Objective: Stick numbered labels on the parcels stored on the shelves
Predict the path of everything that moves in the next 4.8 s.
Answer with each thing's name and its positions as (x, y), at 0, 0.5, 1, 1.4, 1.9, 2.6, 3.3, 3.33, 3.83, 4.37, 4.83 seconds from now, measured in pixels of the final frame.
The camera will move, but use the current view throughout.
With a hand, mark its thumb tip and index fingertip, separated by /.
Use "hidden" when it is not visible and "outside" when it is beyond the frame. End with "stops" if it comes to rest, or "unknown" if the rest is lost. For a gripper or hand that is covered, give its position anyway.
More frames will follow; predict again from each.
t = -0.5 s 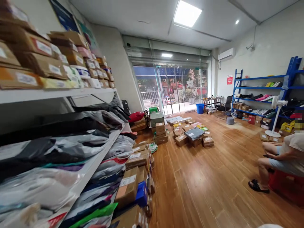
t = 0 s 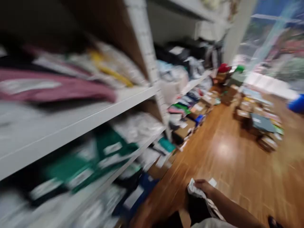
strip of numbered labels: hidden hidden (142, 190) (140, 191) (140, 189) (141, 189) (145, 192) (144, 192) (143, 195) (152, 193) (150, 192)
crumpled black plastic parcel: hidden (128, 188) (119, 187) (118, 191) (117, 191) (117, 190) (121, 195) (121, 195) (135, 195) stops
light grey plastic parcel: (125, 171) (125, 171) (125, 171) (125, 170) (126, 171) (125, 172) (121, 179) (121, 179) (121, 179) (121, 179) (120, 183)
label numbered 5001: hidden hidden hidden hidden hidden (129, 186) (130, 189) (129, 189) (124, 192) (128, 188) hidden
label numbered 5002: hidden hidden hidden hidden hidden hidden hidden hidden hidden (134, 193) (135, 183)

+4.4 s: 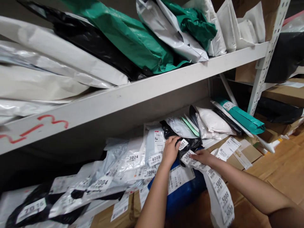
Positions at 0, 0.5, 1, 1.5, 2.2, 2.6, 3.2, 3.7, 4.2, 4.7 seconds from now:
strip of numbered labels: (214, 181) (212, 173) (200, 171) (207, 172) (210, 163) (198, 172) (202, 168) (217, 165) (213, 159) (200, 164)
label numbered 5002: (188, 156) (193, 140) (183, 138) (183, 140) hidden hidden hidden hidden hidden hidden
left hand: (179, 141)/(181, 138) (181, 138)/(185, 137) (182, 136)/(181, 137) (182, 137)/(184, 134) (192, 134)/(196, 132) (194, 134)/(194, 132) (193, 132)/(192, 135) (193, 132)/(193, 134) (191, 134)/(192, 136) (195, 127)/(190, 131)
right hand: (187, 155)/(196, 160) (193, 141)/(191, 142) (182, 139)/(187, 145) (189, 145)/(193, 150) (197, 138)/(195, 134) (195, 135)/(196, 137) unknown

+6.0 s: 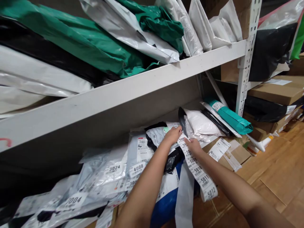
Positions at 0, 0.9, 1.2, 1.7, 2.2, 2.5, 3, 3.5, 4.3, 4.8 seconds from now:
strip of numbered labels: (196, 168) (202, 164) (200, 158) (200, 167) (197, 168) (203, 167) (205, 165) (205, 160) (203, 163) (210, 149)
label numbered 5008: hidden hidden hidden hidden hidden hidden hidden hidden (197, 141) (205, 127)
left hand: (181, 132)/(181, 133) (183, 135)/(188, 136) (182, 139)/(188, 140) (187, 140)/(185, 139) (185, 135)/(183, 137) (185, 134)/(185, 134) (183, 132)/(184, 130) (191, 132)/(192, 137) (191, 132)/(191, 132) (191, 122)/(191, 116)
right hand: (182, 140)/(186, 146) (191, 148)/(197, 151) (193, 140)/(196, 143) (186, 141)/(186, 145) (184, 137)/(187, 144) (186, 139)/(189, 143) (189, 148)/(195, 153) (194, 140)/(195, 141) (196, 140)/(196, 142) (207, 135)/(205, 141)

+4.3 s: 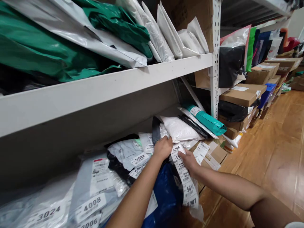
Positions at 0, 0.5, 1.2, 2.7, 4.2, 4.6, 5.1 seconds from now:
strip of numbered labels: (184, 174) (191, 156) (196, 142) (192, 161) (206, 149) stops
plump white parcel: (179, 129) (177, 128) (176, 124) (179, 130) (174, 129) stops
label numbered 5008: (177, 150) (184, 134) (185, 132) (174, 131) stops
left hand: (170, 142)/(171, 142) (169, 131)/(169, 125) (174, 136)/(179, 134) (174, 132)/(173, 130) (202, 130)/(200, 131) stops
right hand: (176, 150)/(176, 152) (186, 143)/(185, 149) (191, 132)/(193, 139) (183, 148)/(193, 152) (205, 134)/(203, 134) (206, 134)/(205, 134) (205, 133)/(205, 131)

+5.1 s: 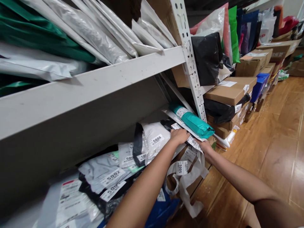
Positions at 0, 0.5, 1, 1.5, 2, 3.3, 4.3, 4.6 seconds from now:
strip of numbered labels: (195, 155) (200, 154) (208, 166) (207, 168) (207, 170) (210, 162) stops
left hand: (189, 133)/(186, 135) (186, 133)/(184, 131) (187, 136)/(192, 134) (190, 140)/(194, 135) (191, 135)/(189, 133) (193, 131)/(195, 136) (194, 134)/(193, 135) (195, 134)/(194, 135)
right hand: (192, 138)/(193, 135) (194, 146)/(196, 149) (199, 157)/(198, 155) (193, 138)/(193, 136) (193, 138)/(195, 138) (197, 138)/(202, 143) stops

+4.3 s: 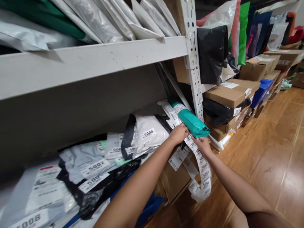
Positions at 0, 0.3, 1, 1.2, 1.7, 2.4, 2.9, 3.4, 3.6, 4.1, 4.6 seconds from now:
strip of numbered labels: (203, 166) (203, 166) (205, 165) (200, 164) (202, 165) (215, 159) (210, 156) (210, 154) (211, 153) (217, 187) (208, 197)
left hand: (189, 133)/(188, 135) (189, 134)/(188, 134) (190, 132)/(188, 132) (191, 132)/(191, 136) (191, 134)/(189, 134) (190, 133)/(187, 125) (200, 124)/(200, 124) (201, 123)/(199, 123) (201, 124)/(199, 124) (204, 128)/(199, 120) (203, 183)/(205, 191)
right hand: (192, 138)/(197, 144) (194, 138)/(197, 144) (198, 140)/(205, 146) (194, 142)/(199, 146) (192, 140)/(197, 145) (207, 150)/(206, 153) (202, 126)/(202, 131) (202, 128)/(204, 132) (203, 129)/(207, 133) (218, 173)/(224, 182) (204, 179)/(206, 176)

